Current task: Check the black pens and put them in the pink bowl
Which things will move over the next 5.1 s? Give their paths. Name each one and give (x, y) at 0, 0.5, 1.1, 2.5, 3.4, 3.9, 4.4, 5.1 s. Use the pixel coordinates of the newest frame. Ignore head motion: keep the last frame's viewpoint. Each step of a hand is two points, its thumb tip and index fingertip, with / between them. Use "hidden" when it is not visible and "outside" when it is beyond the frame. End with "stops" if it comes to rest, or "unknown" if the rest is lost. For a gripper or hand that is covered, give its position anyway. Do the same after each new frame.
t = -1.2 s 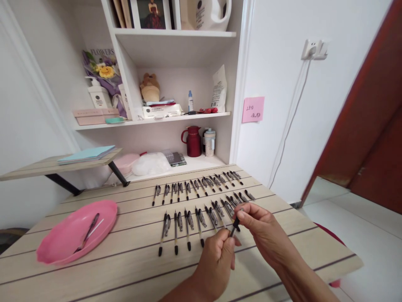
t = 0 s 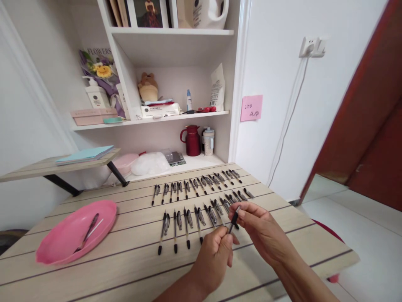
black pen: (232, 223) (232, 225) (228, 220) (224, 216) (169, 193) (75, 225) (82, 225) (92, 226)
black pen: hidden hidden (245, 208) (245, 208) (245, 208) (242, 208) (240, 202) (200, 232)
clear and black pen cap: (248, 193) (248, 193) (247, 193) (229, 203) (177, 184) (81, 217) hidden hidden
left hand: (232, 235)/(237, 246) (233, 235)/(236, 247) (229, 232)/(233, 243) (225, 230)/(232, 238) (162, 207)/(165, 204) (84, 229)/(77, 243) (96, 218)/(98, 221) (202, 225)/(206, 230)
right hand: (238, 211)/(233, 207) (236, 211)/(239, 217) (244, 188)/(243, 190) (226, 206)/(225, 203) (256, 199)/(256, 203) (248, 214)/(252, 218) (246, 212)/(249, 214) (243, 200)/(247, 196)

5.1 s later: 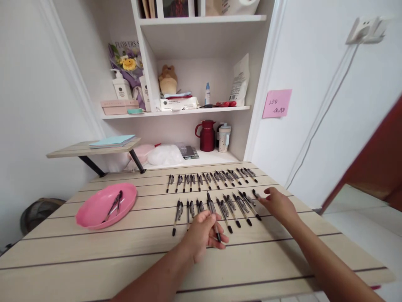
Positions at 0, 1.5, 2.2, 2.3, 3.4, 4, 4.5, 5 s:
black pen: (214, 220) (232, 220) (232, 220) (232, 219) (233, 220) (234, 218) (230, 217) (228, 215)
clear and black pen cap: (256, 195) (256, 195) (256, 195) (256, 195) (256, 195) (256, 195) (256, 195) (261, 187)
left hand: (217, 213)/(219, 219) (230, 237)/(236, 242) (230, 234)/(235, 244) (231, 234)/(234, 244) (229, 234)/(233, 244) (229, 234)/(232, 245) (227, 233)/(231, 241) (225, 230)/(229, 237)
right hand: (259, 198)/(263, 194) (237, 205)/(236, 197) (237, 205)/(237, 207) (236, 205)/(240, 210) (237, 205)/(238, 209) (239, 207)/(235, 204) (240, 199)/(236, 197) (257, 188)/(262, 191)

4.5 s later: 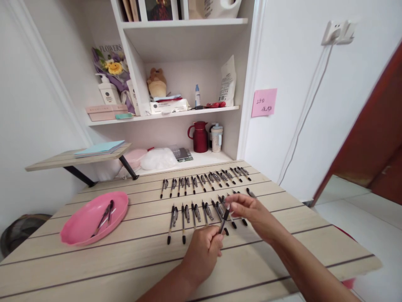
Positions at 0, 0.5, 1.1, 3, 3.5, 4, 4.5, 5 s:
black pen: (224, 221) (222, 218) (224, 218) (100, 208) (106, 213) stops
black pen: hidden (248, 209) (248, 209) (247, 206) (205, 209) (201, 226) (213, 231) (222, 234)
clear and black pen cap: (251, 194) (254, 185) (242, 191) (104, 201) hidden hidden hidden hidden
left hand: (222, 237)/(227, 245) (219, 234)/(225, 240) (220, 233)/(226, 239) (107, 208)/(96, 223) (195, 210)/(197, 207) (203, 218)/(205, 225) (217, 232)/(220, 240) (224, 244)/(227, 252)
right hand: (233, 201)/(229, 199) (251, 187)/(255, 190) (242, 188)/(241, 187) (254, 212)/(255, 217) (217, 227)/(219, 234) (248, 203)/(249, 197) (251, 204)/(248, 202) (227, 205)/(226, 203)

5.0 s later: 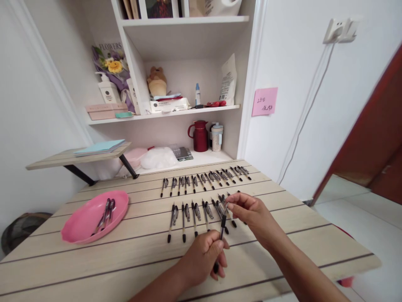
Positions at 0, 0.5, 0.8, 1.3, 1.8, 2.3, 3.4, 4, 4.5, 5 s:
black pen: (222, 233) (222, 230) (223, 228) (222, 227) (224, 230) (222, 227) (218, 220) (220, 219) (216, 221) (130, 185)
clear and black pen cap: (243, 197) (243, 197) (243, 197) (243, 197) (243, 197) (243, 197) (241, 187) (228, 201) (221, 208) (136, 176)
left hand: (224, 243)/(227, 251) (224, 243)/(226, 251) (223, 241)/(228, 250) (222, 240)/(228, 247) (224, 241)/(229, 249) (222, 239)/(227, 248) (216, 233)/(221, 240) (216, 234)/(221, 241) (215, 232)/(219, 244) (126, 198)/(128, 197)
right hand: (227, 205)/(226, 202) (227, 212)/(223, 211) (226, 213)/(226, 214) (225, 213)/(222, 209) (224, 215)/(227, 215) (226, 215)/(224, 213) (239, 190)/(240, 192) (226, 203)/(225, 198) (216, 212)/(216, 208) (244, 208)/(250, 215)

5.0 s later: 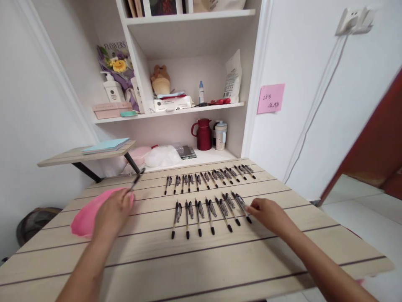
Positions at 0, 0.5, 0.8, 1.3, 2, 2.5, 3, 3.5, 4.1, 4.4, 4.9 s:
black pen: (135, 182) (118, 205) (119, 210) stops
black pen: (243, 210) (240, 200) (204, 215) (216, 229) (221, 226) (221, 225) (222, 223) (221, 223) (222, 223) (217, 223) (216, 218)
left hand: (131, 195)/(134, 193) (125, 200)/(127, 200) (203, 216)/(206, 216) (219, 231)/(223, 239) (221, 239)/(225, 248) (221, 238)/(225, 247) (221, 237)/(224, 246) (219, 237)/(220, 245) (221, 238)/(223, 248) (218, 235)/(220, 244) (215, 232)/(219, 240)
right hand: (248, 206)/(254, 214) (245, 212)/(250, 220) (215, 235)/(219, 242) (249, 209)/(247, 201) (230, 206)/(229, 205) (229, 209)/(229, 213) (231, 212)/(227, 209) (229, 214)/(229, 218) (229, 212)/(223, 210) (226, 209)/(221, 209) (239, 197)/(242, 200)

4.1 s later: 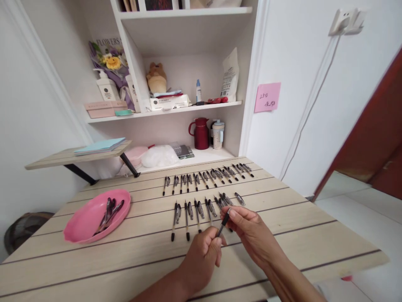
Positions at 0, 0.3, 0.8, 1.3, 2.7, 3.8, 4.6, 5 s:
black pen: (223, 224) (218, 225) (216, 219) (217, 218) (96, 207) (107, 213) stops
black pen: (232, 214) (232, 214) (232, 214) (232, 214) (231, 210) (211, 226) (220, 225) (221, 226)
clear and black pen cap: (239, 199) (239, 199) (239, 194) (230, 194) (102, 199) hidden hidden hidden
left hand: (222, 239)/(225, 249) (219, 236)/(221, 245) (216, 234)/(220, 241) (216, 234)/(220, 242) (93, 217)/(92, 220) (215, 234)/(218, 237) (220, 243)/(225, 245) (221, 243)/(226, 246)
right hand: (230, 212)/(223, 210) (227, 209)/(221, 209) (238, 196)/(241, 199) (229, 193)/(228, 187) (237, 217)/(239, 223) (238, 208)/(234, 201) (224, 207)/(223, 208) (224, 211)/(225, 214)

